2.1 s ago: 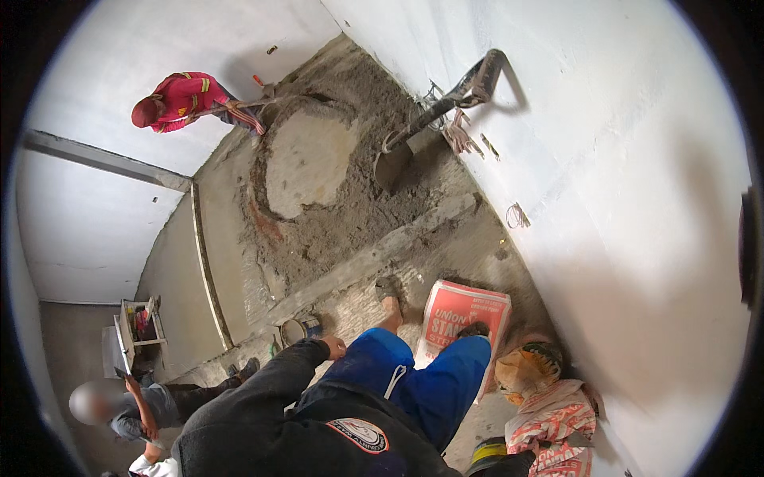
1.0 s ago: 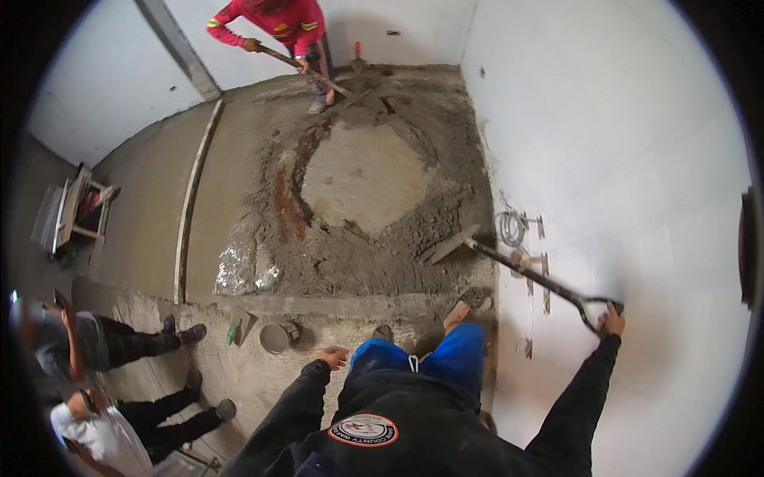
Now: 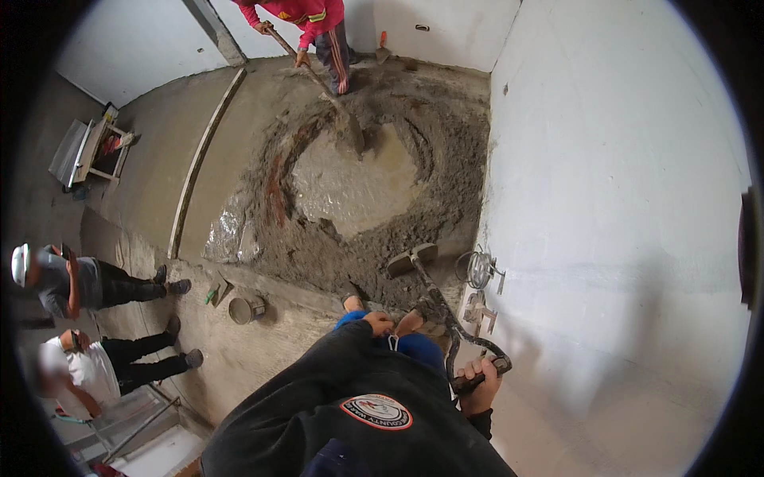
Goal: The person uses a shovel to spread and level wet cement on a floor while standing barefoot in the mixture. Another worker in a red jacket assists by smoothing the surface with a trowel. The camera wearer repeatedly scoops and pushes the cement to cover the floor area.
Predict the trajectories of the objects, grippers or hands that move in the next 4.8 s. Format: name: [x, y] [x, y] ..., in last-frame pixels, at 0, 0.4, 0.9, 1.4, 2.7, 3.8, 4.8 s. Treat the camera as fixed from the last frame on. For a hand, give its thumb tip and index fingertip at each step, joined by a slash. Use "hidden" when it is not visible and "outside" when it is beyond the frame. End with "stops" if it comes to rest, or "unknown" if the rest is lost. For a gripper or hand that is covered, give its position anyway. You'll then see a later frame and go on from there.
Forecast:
black D-handle shovel: [439, 301] [424, 289] [411, 266] [378, 265] [422, 269] [384, 234] [411, 231]
left hand: [389, 322]/[387, 322] [342, 306]/[343, 309] [333, 304]/[336, 307] [316, 313]/[318, 315] [393, 246]/[397, 251] [359, 218]/[364, 222] [389, 219]/[393, 221]
right hand: [484, 359]/[487, 359] [474, 344]/[479, 343] [480, 314]/[482, 316] [438, 314]/[442, 316] [539, 293]/[542, 296] [450, 225]/[453, 225] [486, 231]/[491, 226]

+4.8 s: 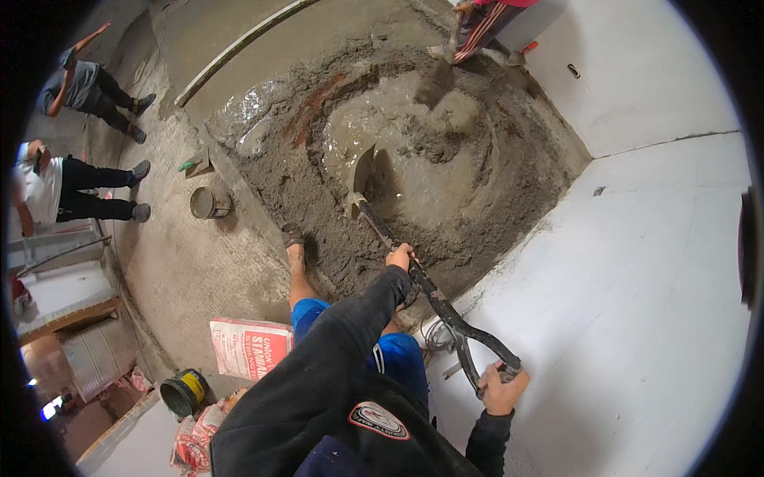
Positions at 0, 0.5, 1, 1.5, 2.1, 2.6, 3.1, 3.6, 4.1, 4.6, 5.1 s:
black D-handle shovel: [420, 277] [457, 319] [447, 347] [426, 350] [411, 336] [411, 324] [383, 338] [402, 379] [423, 375] [407, 371] [388, 373]
shovel with long rusty pipe handle: [455, 33] [455, 33] [455, 33] [455, 33] [455, 33] [455, 33] [455, 33] [455, 33] [408, 69] [367, 82] [220, 122]
left hand: [409, 246]/[412, 253] [457, 297]/[455, 303] [446, 319]/[443, 323] [407, 315]/[404, 319] [395, 308]/[399, 311] [392, 296]/[399, 302] [393, 313]/[406, 331] [392, 296]/[386, 292] [439, 2]/outside [373, 18]/[365, 19] [168, 54]/[173, 54]
right hand: [491, 370]/[499, 369] [531, 449]/[551, 441] [529, 469]/[551, 460] [528, 440]/[540, 428] [524, 412]/[538, 394] [485, 369]/[501, 355] [447, 431]/[483, 423] [449, 455]/[462, 456] [425, 445]/[435, 446] [404, 427]/[412, 430] [393, 432]/[405, 431]

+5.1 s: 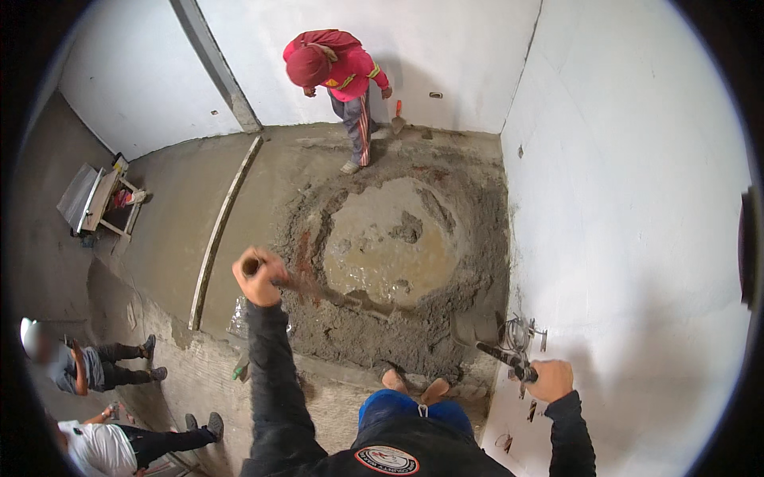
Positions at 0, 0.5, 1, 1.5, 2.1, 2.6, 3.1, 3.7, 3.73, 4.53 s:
black D-handle shovel: [497, 353] [495, 377] [486, 372] [482, 368] [497, 366] [512, 369] [501, 370] [476, 375] [481, 375] [517, 436]
shovel with long rusty pipe handle: [316, 290] [295, 346] [268, 361] [277, 366] [308, 381] [343, 387] [343, 387] [294, 344] [299, 339] [381, 336]
left hand: [269, 264]/[270, 263] [291, 342]/[286, 342] [282, 357]/[277, 356] [292, 349]/[288, 350] [285, 368]/[280, 370] [295, 362]/[290, 364] [336, 342]/[331, 344] [301, 333]/[296, 331] [299, 333]/[295, 331] [318, 302]/[315, 297]
right hand: [531, 379]/[537, 373] [542, 401]/[551, 396] [541, 382]/[548, 378] [538, 369]/[542, 363] [549, 355]/[557, 347] [545, 358]/[555, 344] [538, 357]/[549, 346] [526, 393]/[536, 390] [529, 395]/[539, 392] outside

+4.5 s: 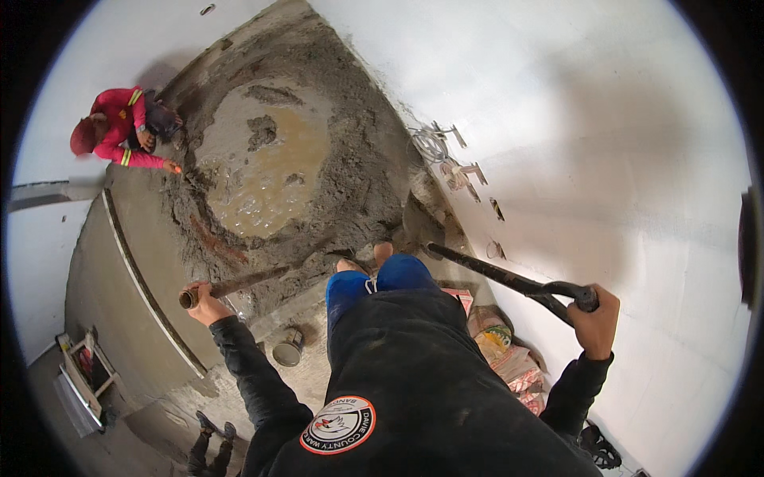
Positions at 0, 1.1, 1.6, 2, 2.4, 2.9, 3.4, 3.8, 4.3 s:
black D-handle shovel: [487, 270] [508, 287] [500, 263] [497, 230] [474, 170] [464, 164] [499, 215] [503, 266] [494, 279]
shovel with long rusty pipe handle: [248, 281] [268, 229] [262, 228] [265, 233] [265, 241] [257, 250] [258, 248] [266, 236] [262, 233]
left hand: [206, 286]/[200, 286] [232, 204]/[227, 202] [233, 204]/[226, 203] [233, 210]/[227, 211] [233, 219]/[227, 220] [227, 232]/[222, 231] [226, 226]/[221, 226] [234, 204]/[229, 202] [233, 202]/[227, 202]
right hand: [576, 305]/[581, 302] [564, 326]/[567, 321] [567, 308]/[571, 304] [580, 258]/[587, 260] [530, 162]/[534, 162] [525, 145]/[528, 144] [587, 232]/[593, 221] [580, 296]/[584, 273] [555, 315]/[559, 290]

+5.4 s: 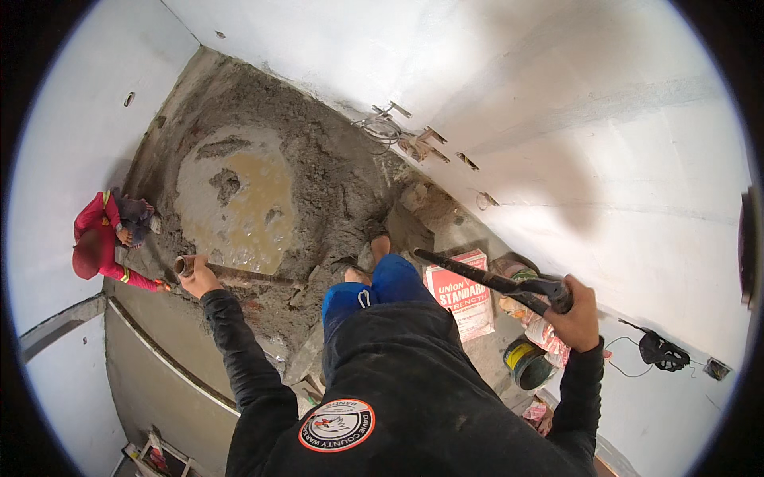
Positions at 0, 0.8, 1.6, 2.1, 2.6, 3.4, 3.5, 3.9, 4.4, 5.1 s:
black D-handle shovel: [472, 273] [519, 245] [518, 246] [517, 236] [513, 237] [505, 238] stops
shovel with long rusty pipe handle: [236, 274] [251, 255] [256, 254] [254, 252] [257, 246] [278, 300] [290, 305] [352, 290] [399, 239] [453, 276]
left hand: [199, 257]/[194, 257] [207, 230]/[202, 231] [215, 232]/[211, 234] [210, 230]/[207, 232] [218, 226]/[214, 226] [285, 299]/[276, 297] [298, 300]/[287, 302] [352, 318]/[333, 299] [373, 276]/[383, 278] [450, 261]/[453, 268]
right hand: [551, 310]/[560, 292] [600, 239]/[607, 222] [555, 231]/[557, 237] [541, 218]/[543, 220] [528, 218]/[530, 225] [399, 283]/[392, 248] [356, 320]/[331, 277] [358, 311]/[357, 304] [390, 244]/[399, 241] [514, 358]/[518, 356]

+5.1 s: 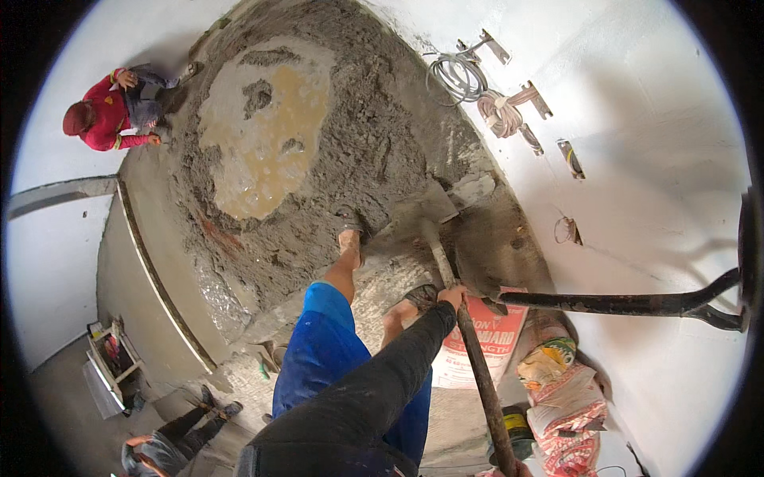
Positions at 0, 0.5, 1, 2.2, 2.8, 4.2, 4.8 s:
shovel with long rusty pipe handle: [461, 312] [389, 260] [372, 245] [373, 209] [345, 166] [338, 97] [406, 143]
left hand: [463, 284]/[464, 297] [396, 241]/[395, 250] [377, 225]/[377, 228] [391, 202]/[390, 209] [347, 142]/[343, 153] [346, 82]/[346, 88] [421, 144]/[420, 149]
right hand: [499, 474]/[504, 467] [406, 404]/[413, 404] [397, 391]/[406, 390] [387, 365]/[392, 370] [387, 339]/[396, 339] [427, 255]/[438, 250] [495, 291]/[493, 288]

